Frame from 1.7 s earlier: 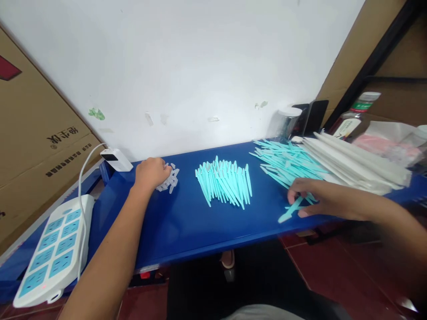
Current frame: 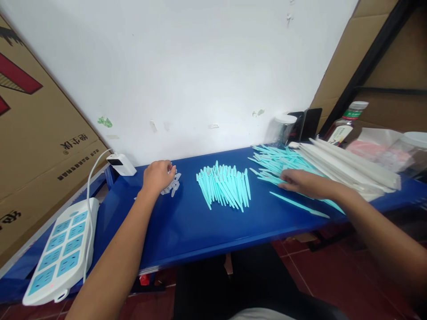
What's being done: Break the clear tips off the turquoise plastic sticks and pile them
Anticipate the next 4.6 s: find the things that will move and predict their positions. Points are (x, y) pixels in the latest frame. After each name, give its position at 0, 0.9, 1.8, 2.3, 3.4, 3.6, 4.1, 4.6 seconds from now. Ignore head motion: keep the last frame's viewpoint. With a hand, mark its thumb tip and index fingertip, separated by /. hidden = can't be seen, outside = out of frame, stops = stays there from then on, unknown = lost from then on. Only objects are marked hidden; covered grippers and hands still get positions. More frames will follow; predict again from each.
bunch of turquoise sticks: (275, 180) (221, 159) (215, 164) (215, 163) (225, 154) (224, 151) (223, 158) (220, 159)
turquoise plastic stick: hidden hidden (210, 166) (213, 168) (219, 178) (220, 179) (219, 177) (217, 177)
left hand: (175, 167)/(171, 171) (210, 170)/(210, 175) (200, 163)/(199, 170) (202, 167)/(200, 165) (204, 166)/(203, 171) (205, 168)/(205, 173) (203, 166)/(204, 171) (200, 164)/(200, 168)
right hand: (277, 186)/(288, 187) (223, 164)/(231, 168) (217, 164)/(220, 175) (217, 159)/(218, 175) (221, 149)/(223, 156) (219, 151)/(220, 155) (215, 163)/(213, 166) (215, 162)/(213, 166)

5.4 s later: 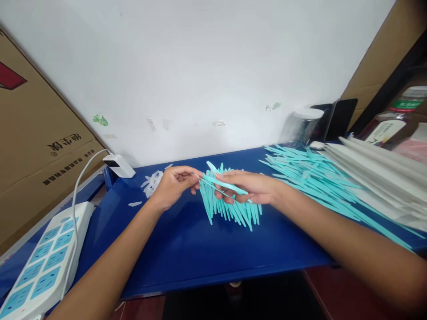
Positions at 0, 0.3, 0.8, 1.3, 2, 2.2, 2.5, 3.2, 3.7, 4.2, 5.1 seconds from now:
bunch of turquoise sticks: (223, 182) (222, 181) (218, 184) (220, 188) (220, 190) (221, 193) (224, 193) (236, 169) (232, 177) (227, 173) (225, 172)
handful of clear plastic tips: hidden hidden hidden hidden hidden hidden hidden hidden hidden (170, 177) (185, 169)
left hand: (202, 177)/(203, 177) (205, 181)/(202, 180) (202, 192)/(206, 200) (212, 193)/(206, 208) (212, 197)/(206, 207) (214, 201)/(208, 210) (215, 197)/(205, 213) (188, 173)/(174, 185) (184, 174)/(172, 186) (181, 176)/(174, 182) (187, 167)/(177, 181)
right hand: (215, 177)/(218, 192) (216, 189)/(224, 196) (221, 203)/(226, 199) (225, 208)/(230, 203) (221, 203)/(225, 207) (223, 209)/(225, 212) (223, 209)/(227, 211) (231, 177)/(245, 183) (231, 189)/(243, 190) (228, 178)/(236, 182) (232, 177)/(235, 182)

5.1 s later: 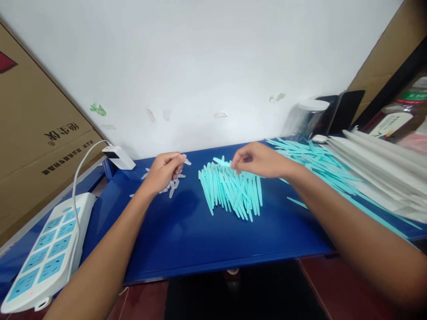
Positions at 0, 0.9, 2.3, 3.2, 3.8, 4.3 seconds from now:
bunch of turquoise sticks: hidden hidden (295, 177) (280, 141) (213, 171) (216, 170)
handful of clear plastic tips: (185, 161) (178, 171) (180, 169) hidden hidden hidden
left hand: (187, 159)/(178, 172) (182, 167)/(177, 169) (187, 167)/(183, 171) (194, 165)/(189, 172) (195, 156)/(194, 171) (202, 158)/(200, 167)
right hand: (233, 169)/(236, 173) (237, 157)/(245, 165) (287, 185)/(294, 175) (279, 145)/(280, 144) (217, 173)/(218, 180) (214, 175)/(223, 187)

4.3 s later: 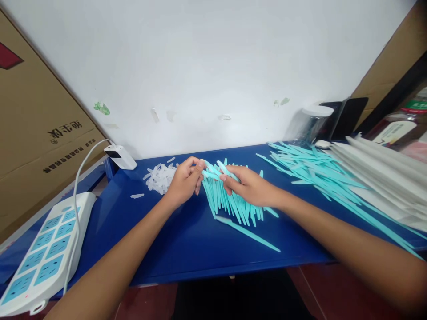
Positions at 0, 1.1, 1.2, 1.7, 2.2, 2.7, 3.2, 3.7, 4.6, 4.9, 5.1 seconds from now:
bunch of turquoise sticks: (220, 173) (229, 174) (234, 167) (227, 183) (231, 174) (227, 184) (227, 184) (229, 180) (247, 173) (247, 167) (247, 164)
handful of clear plastic tips: hidden hidden hidden hidden (194, 175) (195, 176) (199, 177) (206, 183) hidden hidden hidden
left hand: (207, 161)/(204, 169) (195, 158)/(180, 178) (197, 159)/(182, 179) (211, 170)/(193, 185) (197, 161)/(180, 178) (198, 161)/(182, 179) (201, 160)/(193, 183) (213, 171)/(197, 191) (176, 167)/(168, 173) (177, 165)/(170, 168) (194, 174)/(188, 174)
right hand: (219, 179)/(228, 191) (224, 175)/(232, 185) (223, 175)/(231, 183) (217, 202)/(233, 205) (222, 190)/(232, 196) (220, 202)/(243, 195) (220, 203)/(245, 195) (225, 202)/(250, 191) (241, 179)/(254, 187) (238, 172)/(256, 185) (239, 174)/(258, 180)

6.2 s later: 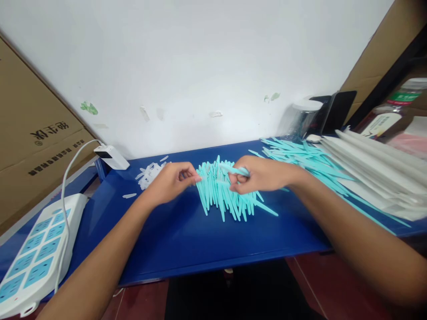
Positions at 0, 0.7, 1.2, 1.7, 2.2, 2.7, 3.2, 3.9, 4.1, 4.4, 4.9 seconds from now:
bunch of turquoise sticks: (236, 171) (227, 177) (220, 191) (222, 177) (209, 150) (213, 149) (222, 154) (227, 185) (219, 189) (218, 189) (216, 185)
left hand: (203, 179)/(197, 181) (201, 170)/(199, 172) (224, 192)/(224, 197) (207, 171)/(203, 185) (186, 153)/(186, 168) (194, 157)/(194, 172) (199, 161)/(201, 176) (203, 173)/(195, 189) (206, 176)/(199, 192) (207, 178)/(191, 193) (206, 179)/(197, 196)
right hand: (235, 188)/(249, 185) (221, 196)/(228, 189) unknown

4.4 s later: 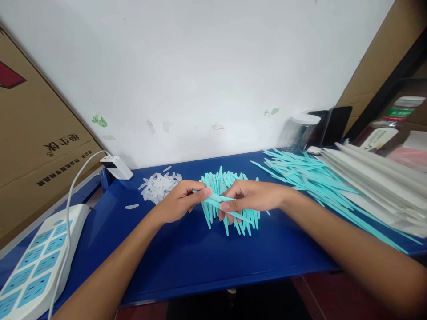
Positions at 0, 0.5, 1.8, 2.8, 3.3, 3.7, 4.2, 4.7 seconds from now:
bunch of turquoise sticks: (222, 202) (221, 198) (245, 184) (222, 194) (247, 192) hidden hidden hidden
left hand: (212, 190)/(196, 205) (211, 191)/(201, 208) (187, 163)/(179, 180) (198, 171)/(185, 190) (187, 164)/(172, 183) (180, 185)/(171, 192) (175, 188)/(171, 186) (181, 176)/(176, 179)
right hand: (225, 213)/(233, 226) (225, 205)/(237, 219) (229, 173)/(246, 189) (220, 181)/(228, 196) (227, 187)/(248, 198) (231, 186)/(251, 191) (261, 167)/(272, 169) (273, 160)/(276, 162)

